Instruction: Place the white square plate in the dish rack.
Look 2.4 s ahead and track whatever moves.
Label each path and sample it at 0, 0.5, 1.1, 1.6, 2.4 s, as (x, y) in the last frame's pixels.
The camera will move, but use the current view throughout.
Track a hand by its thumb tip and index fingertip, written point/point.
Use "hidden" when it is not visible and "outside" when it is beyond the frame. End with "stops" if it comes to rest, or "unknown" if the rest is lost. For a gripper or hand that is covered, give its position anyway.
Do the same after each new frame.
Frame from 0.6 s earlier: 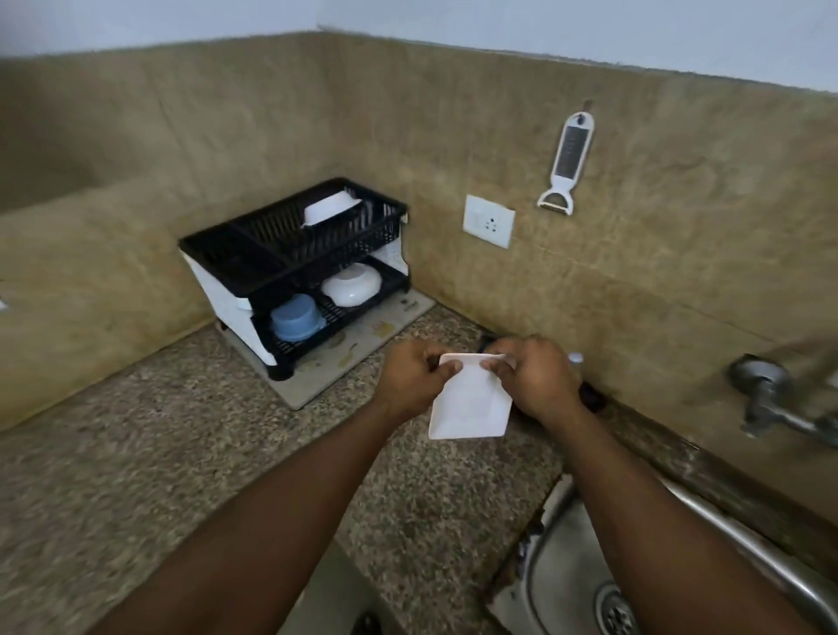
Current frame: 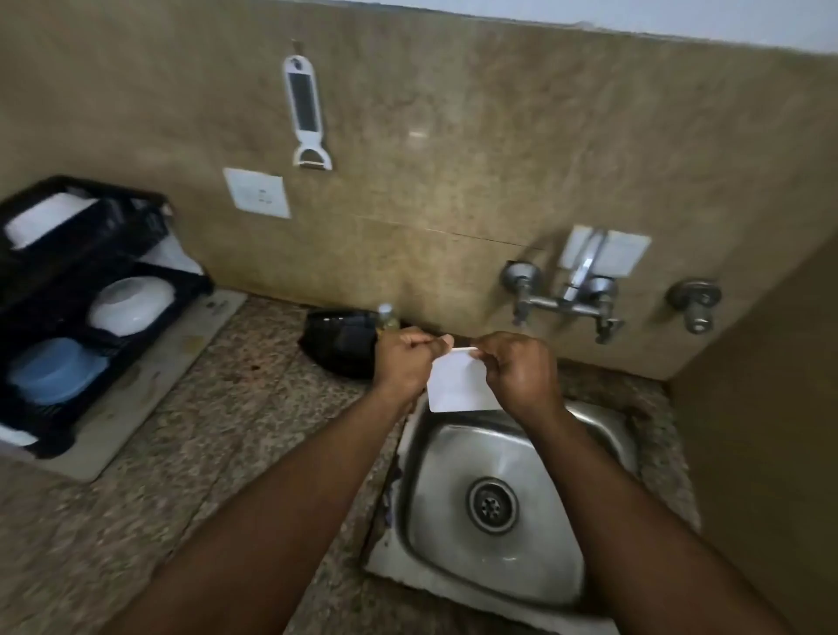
white square plate: (461, 381) (492, 377) (182, 348) outside outside
left hand: (450, 342)/(446, 355) (455, 345)/(460, 356) (155, 346)/(155, 344) outside outside
right hand: (488, 359)/(477, 350) (525, 358)/(521, 353) (195, 310)/(199, 305) outside outside

